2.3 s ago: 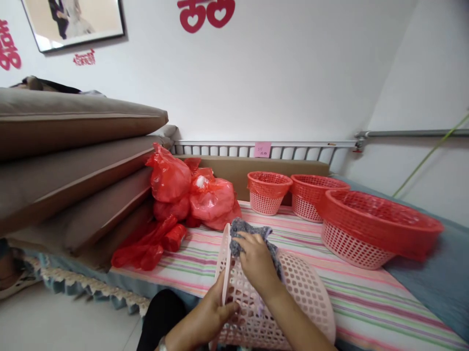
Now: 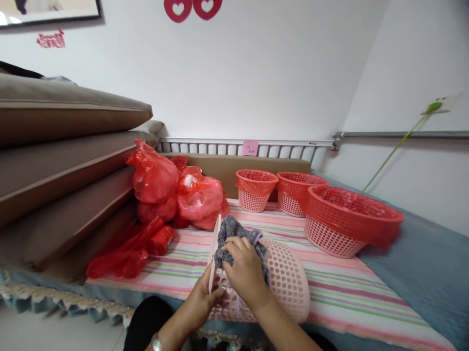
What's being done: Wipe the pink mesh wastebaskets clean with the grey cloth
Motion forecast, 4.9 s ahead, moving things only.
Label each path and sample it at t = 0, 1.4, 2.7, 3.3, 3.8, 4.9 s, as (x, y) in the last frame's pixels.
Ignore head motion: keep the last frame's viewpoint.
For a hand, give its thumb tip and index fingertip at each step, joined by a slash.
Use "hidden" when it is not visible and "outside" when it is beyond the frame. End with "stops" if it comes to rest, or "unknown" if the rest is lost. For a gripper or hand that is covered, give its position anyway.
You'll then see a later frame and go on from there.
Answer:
pink mesh wastebasket: (259, 279) (262, 304) (250, 280) (254, 292) (264, 286) (250, 279)
grey cloth: (239, 244) (241, 239) (231, 231) (230, 237) (244, 246) (232, 236)
left hand: (228, 288)/(225, 263) (231, 289)/(224, 256) (230, 278)/(223, 254) (222, 304)/(216, 271) (233, 286)/(231, 259) (225, 267)/(221, 247)
right hand: (231, 261)/(222, 255) (229, 238)/(224, 233) (223, 242)/(216, 236) (222, 237)/(214, 232) (234, 268)/(222, 258) (223, 250)/(215, 240)

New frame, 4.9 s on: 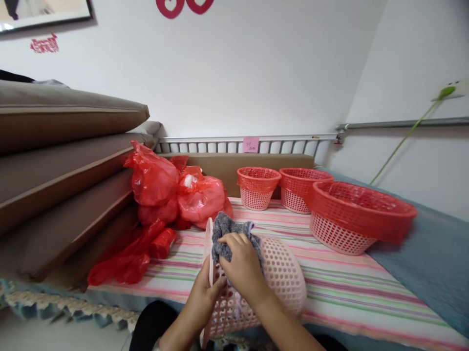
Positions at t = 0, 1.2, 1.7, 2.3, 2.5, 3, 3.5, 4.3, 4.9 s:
pink mesh wastebasket: (255, 283) (253, 290) (255, 294) (259, 289) (253, 272) (253, 272) (251, 280) (258, 300) (256, 276)
left hand: (228, 271)/(223, 249) (225, 278)/(218, 255) (224, 286)/(216, 256) (231, 274)/(228, 253) (228, 276)/(225, 260) (225, 282)/(223, 260) (225, 292)/(218, 266) (225, 309)/(217, 274) (223, 289)/(221, 265)
right hand: (226, 253)/(217, 243) (221, 237)/(215, 231) (223, 247)/(214, 241) (229, 249)/(220, 240) (229, 256)/(220, 245) (226, 259)/(215, 246) (221, 233)/(216, 228) (219, 243)/(212, 238) (225, 266)/(215, 257)

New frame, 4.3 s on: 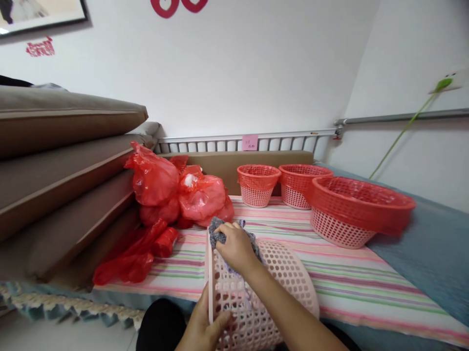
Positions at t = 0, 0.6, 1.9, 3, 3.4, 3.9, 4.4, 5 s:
pink mesh wastebasket: (261, 294) (259, 272) (261, 288) (264, 297) (266, 298) (266, 300) (264, 300) (264, 296)
grey cloth: (232, 237) (237, 239) (236, 232) (237, 235) (237, 235) (238, 238) (235, 248) (235, 241)
left hand: (229, 304)/(220, 271) (227, 285)/(224, 263) (229, 293)/(218, 266) (230, 293)/(219, 265) (228, 269)/(218, 250) (226, 278)/(218, 254) (227, 284)/(221, 254) (225, 295)/(218, 261)
right hand: (221, 241)/(214, 236) (228, 262)/(218, 254) (223, 232)/(218, 226) (225, 234)/(219, 228) (225, 236)/(220, 231) (226, 243)/(219, 238) (228, 269)/(216, 264) (225, 243)/(216, 237)

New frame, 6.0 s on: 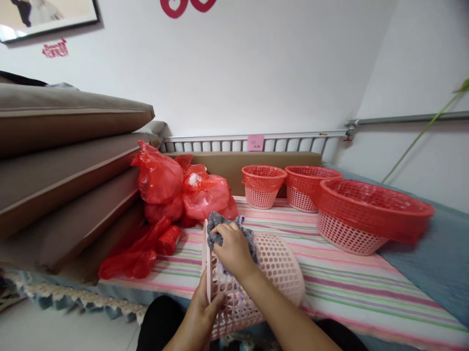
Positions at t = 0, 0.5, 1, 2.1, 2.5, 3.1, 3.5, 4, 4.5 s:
pink mesh wastebasket: (253, 279) (257, 285) (255, 290) (266, 278) (262, 273) (263, 291) (265, 302) (257, 307) (234, 246)
grey cloth: (230, 234) (235, 247) (229, 234) (242, 228) (247, 252) (245, 240) (245, 244) (252, 219) (354, 287)
left hand: (226, 287)/(217, 259) (229, 275)/(223, 251) (227, 290)/(217, 259) (238, 289)/(229, 264) (239, 283)/(235, 263) (241, 278)/(230, 252) (239, 300)/(223, 266) (240, 323)/(226, 285) (219, 272)/(215, 257)
right hand: (221, 242)/(211, 237) (227, 268)/(215, 260) (218, 238)/(209, 232) (230, 226)/(224, 221) (237, 282)/(225, 275) (233, 253)/(225, 246) (233, 246)/(226, 240) (256, 212)/(251, 203) (380, 265)/(365, 254)

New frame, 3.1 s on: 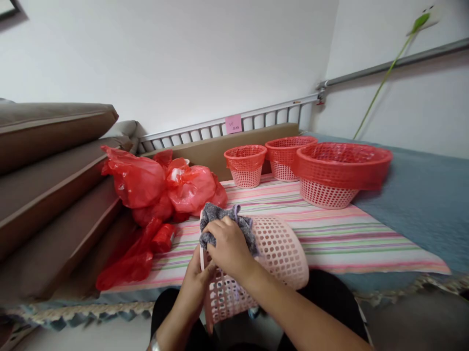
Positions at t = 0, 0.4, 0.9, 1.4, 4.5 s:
pink mesh wastebasket: (254, 263) (256, 272) (250, 279) (222, 231) (227, 222)
grey cloth: (226, 224) (228, 227) (230, 202) (322, 241) (265, 238)
left hand: (220, 260)/(212, 239) (221, 280)/(208, 252) (223, 300)/(213, 269) (195, 262)/(194, 248) (109, 272)/(116, 262)
right hand: (213, 240)/(204, 235) (213, 233)/(206, 229) (230, 196)/(225, 189) (340, 218)/(329, 211) unknown

